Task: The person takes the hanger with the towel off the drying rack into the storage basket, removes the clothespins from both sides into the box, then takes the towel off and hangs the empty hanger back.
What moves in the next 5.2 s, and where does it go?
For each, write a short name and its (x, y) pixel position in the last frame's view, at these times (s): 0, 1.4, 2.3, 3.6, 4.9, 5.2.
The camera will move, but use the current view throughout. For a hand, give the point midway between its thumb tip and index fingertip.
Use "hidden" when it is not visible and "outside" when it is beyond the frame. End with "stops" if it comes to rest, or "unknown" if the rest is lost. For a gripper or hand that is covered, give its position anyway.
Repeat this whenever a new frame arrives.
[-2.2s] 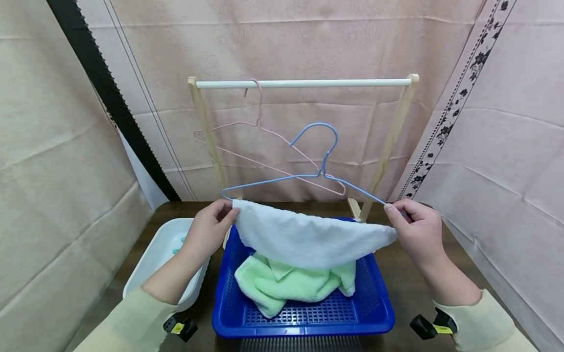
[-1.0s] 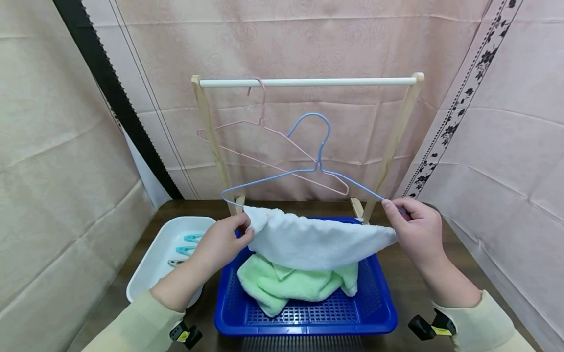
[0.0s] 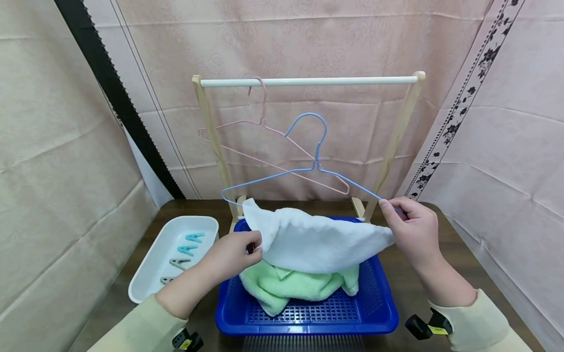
left hand: (256, 254) (252, 270) (249, 251) (241, 201) (247, 224) (247, 230)

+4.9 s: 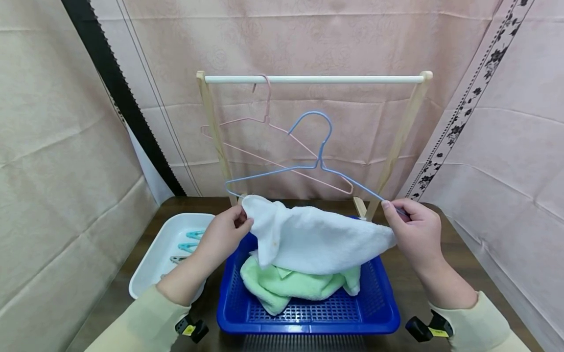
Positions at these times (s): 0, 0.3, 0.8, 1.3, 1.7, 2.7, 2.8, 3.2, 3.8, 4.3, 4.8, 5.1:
left hand: (249, 222) (249, 229) (251, 234) (252, 243) (248, 241) (244, 220) (245, 217) (251, 209) (262, 206) (264, 218) (261, 238) (258, 250)

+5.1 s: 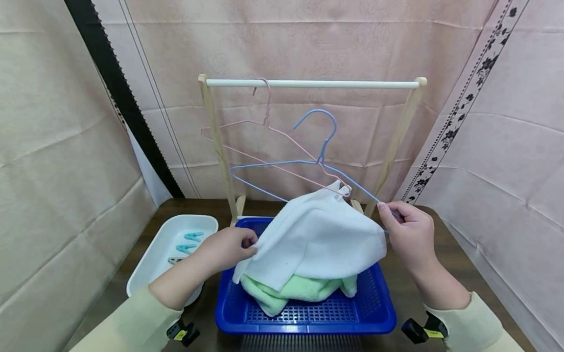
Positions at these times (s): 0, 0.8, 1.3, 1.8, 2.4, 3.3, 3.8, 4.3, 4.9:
blue wire hanger: (321, 163) (330, 157) (332, 157) (331, 160) (336, 164) (379, 206) (401, 203) (406, 171) (370, 114)
white towel: (317, 240) (322, 247) (318, 264) stops
left hand: (256, 251) (255, 266) (257, 265) (255, 264) (246, 253) (221, 239) (215, 230) stops
right hand: (377, 209) (383, 204) (384, 205) (384, 207) (393, 212) (448, 251) (465, 251) (464, 226) (421, 170)

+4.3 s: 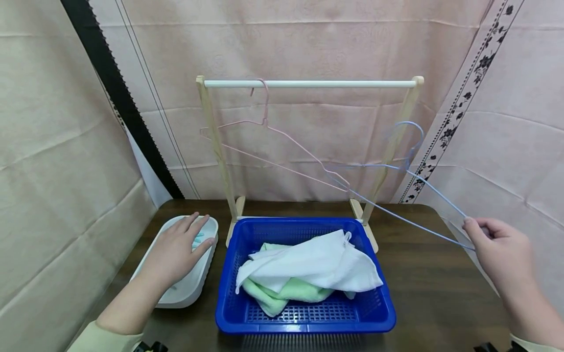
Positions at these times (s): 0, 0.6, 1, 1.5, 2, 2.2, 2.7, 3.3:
blue wire hanger: (405, 169) (368, 113) (353, 106) (341, 107) (336, 110) (335, 115) (329, 125) (330, 126)
left hand: (210, 228) (212, 228) (213, 209) (203, 139) (212, 132) stops
right hand: (463, 224) (420, 168) (401, 157) (389, 155) (384, 156) (382, 159) (377, 166) (376, 170)

